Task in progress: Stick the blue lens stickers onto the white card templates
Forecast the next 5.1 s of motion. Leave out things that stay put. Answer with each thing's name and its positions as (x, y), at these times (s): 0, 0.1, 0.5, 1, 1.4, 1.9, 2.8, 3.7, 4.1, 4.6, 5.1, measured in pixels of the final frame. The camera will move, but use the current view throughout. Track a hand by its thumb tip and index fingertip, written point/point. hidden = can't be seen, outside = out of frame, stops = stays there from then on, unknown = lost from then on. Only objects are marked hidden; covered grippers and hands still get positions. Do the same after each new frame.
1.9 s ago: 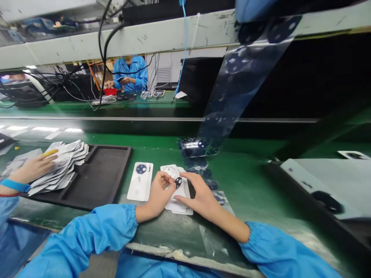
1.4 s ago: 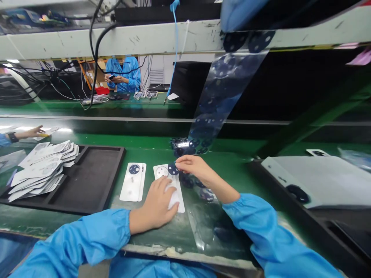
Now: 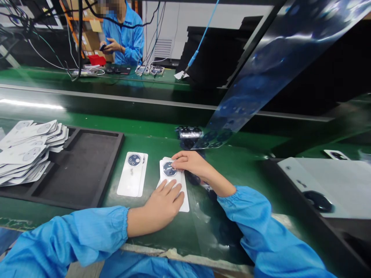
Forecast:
round blue lens sticker: (169, 168) (169, 169) (169, 168) (170, 169) (169, 169) (170, 169) (170, 169) (155, 150) (136, 161) stops
white card template: (173, 184) (173, 184) (173, 184) (173, 184) (173, 184) (173, 184) (173, 184) (151, 168) (132, 176) stops
left hand: (176, 201)/(182, 194) (176, 201)/(182, 194) (177, 200)/(182, 194) (176, 200)/(182, 194) (177, 201)/(182, 194) (177, 200)/(182, 194) (175, 201)/(182, 195) (194, 244)/(202, 219) (191, 241)/(198, 213) (185, 219)/(190, 195) (188, 224)/(193, 196)
right hand: (170, 166)/(172, 161) (171, 166)/(172, 161) (171, 167)/(172, 162) (171, 166)/(173, 161) (171, 166)/(172, 162) (170, 166)/(172, 162) (170, 165)/(176, 163) (159, 144)/(161, 145) (174, 151)/(171, 146) (193, 181)/(187, 165) (198, 182)/(196, 183)

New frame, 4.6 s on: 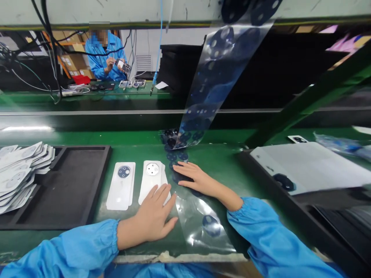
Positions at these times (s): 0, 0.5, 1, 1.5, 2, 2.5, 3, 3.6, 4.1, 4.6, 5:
round blue lens sticker: hidden hidden hidden hidden hidden (177, 172) (171, 181) (165, 169) (154, 171) stops
left hand: (176, 220)/(178, 196) (178, 225)/(180, 197) (179, 226)/(181, 198) (179, 225)/(180, 197) (178, 224)/(179, 197) (178, 224)/(179, 197) (169, 198)/(168, 184) (167, 202)/(164, 182) (172, 210)/(166, 191) stops
right hand: (179, 183)/(172, 169) (183, 183)/(181, 184) (178, 188)/(172, 173) (176, 180)/(173, 174) (174, 178)/(172, 174) (178, 181)/(174, 184) (189, 174)/(172, 179) (166, 167)/(165, 160) (153, 167)/(153, 166) stops

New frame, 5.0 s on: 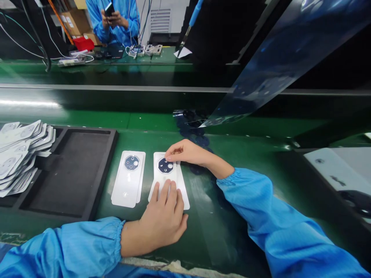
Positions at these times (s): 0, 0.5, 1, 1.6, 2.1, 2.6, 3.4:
round blue lens sticker: (165, 165) (165, 165) (165, 166) (167, 164) (154, 140) (132, 162) (132, 162)
white card template: (165, 179) (165, 179) (165, 179) (165, 179) (144, 163) (127, 181) (127, 181)
clear film strip of blue stickers: (217, 118) (217, 118) (217, 118) (217, 118) (217, 118) (217, 118) (232, 125)
left hand: (186, 216)/(181, 192) (186, 215)/(181, 192) (186, 216)/(181, 193) (185, 216)/(179, 193) (194, 254)/(199, 227) (192, 240)/(191, 218) (202, 248)/(204, 216)
right hand: (166, 161)/(165, 160) (166, 161)/(165, 160) (166, 161)/(165, 161) (161, 168)/(161, 157) (146, 137)/(152, 132) (183, 157)/(178, 147) (243, 239)/(224, 229)

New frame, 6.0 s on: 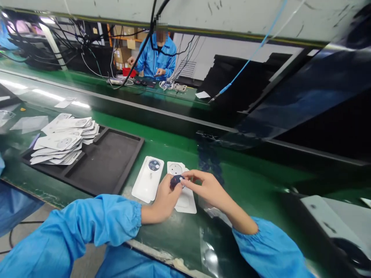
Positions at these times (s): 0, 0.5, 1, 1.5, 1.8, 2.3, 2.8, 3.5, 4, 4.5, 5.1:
round blue lens sticker: (177, 181) (179, 169) (179, 170) stops
left hand: (179, 183)/(178, 183) (196, 220)/(193, 196) (193, 218)/(188, 195) stops
right hand: (183, 180)/(180, 177) (180, 167)/(178, 161) (180, 168)/(181, 167) (179, 167)/(180, 167) (176, 170)/(177, 166) (180, 167)/(179, 167) (180, 166)/(179, 167) (180, 166)/(180, 168) (180, 166)/(178, 170) (180, 168)/(178, 173) (184, 174)/(182, 174)

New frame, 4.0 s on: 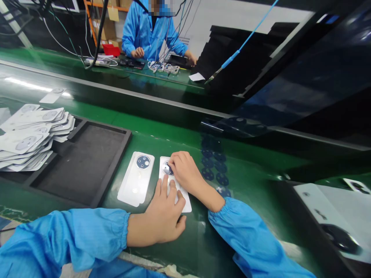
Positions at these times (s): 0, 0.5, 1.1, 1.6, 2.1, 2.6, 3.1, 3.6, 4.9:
round blue lens sticker: (168, 168) (168, 168) (168, 170) (171, 166) (172, 167) (172, 166) (172, 166) (171, 166) (146, 160)
white card template: (169, 181) (169, 181) (169, 181) (169, 181) (169, 181) (169, 181) (169, 181) (169, 181) (139, 176)
left hand: (185, 218)/(180, 193) (186, 219)/(180, 193) (186, 217)/(180, 192) (186, 217)/(180, 194) (186, 216)/(181, 193) (186, 217)/(181, 194) (186, 217)/(181, 194) (186, 217)/(181, 194) (191, 270)/(191, 255)
right hand: (171, 162)/(169, 166) (171, 165)/(169, 169) (175, 172)/(172, 173) (172, 164)/(174, 158) (172, 164)/(172, 158) (172, 164)/(172, 158) (172, 164)/(173, 158) (172, 164)/(172, 158) (152, 147)/(150, 150)

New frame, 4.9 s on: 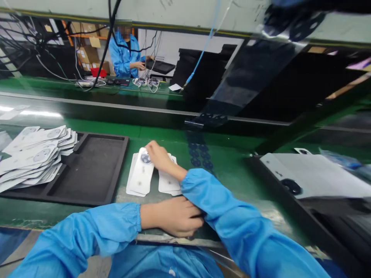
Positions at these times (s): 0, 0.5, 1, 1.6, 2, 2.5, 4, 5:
round blue lens sticker: hidden hidden (211, 185) (198, 172) (190, 172) (165, 158) (169, 160) (168, 162)
left hand: (196, 233)/(194, 224) (198, 217)/(200, 211) (208, 200)/(209, 182) (196, 177)/(193, 175) (192, 175)/(187, 177) (190, 201)/(185, 185) (189, 197)/(180, 176) (189, 198)/(179, 177)
right hand: (149, 146)/(147, 149) (213, 160)/(210, 147) (209, 179)/(204, 176) (212, 168)/(200, 167) (195, 174)/(191, 170) (169, 155)/(164, 144) (173, 158)/(170, 157) (167, 155)/(167, 157)

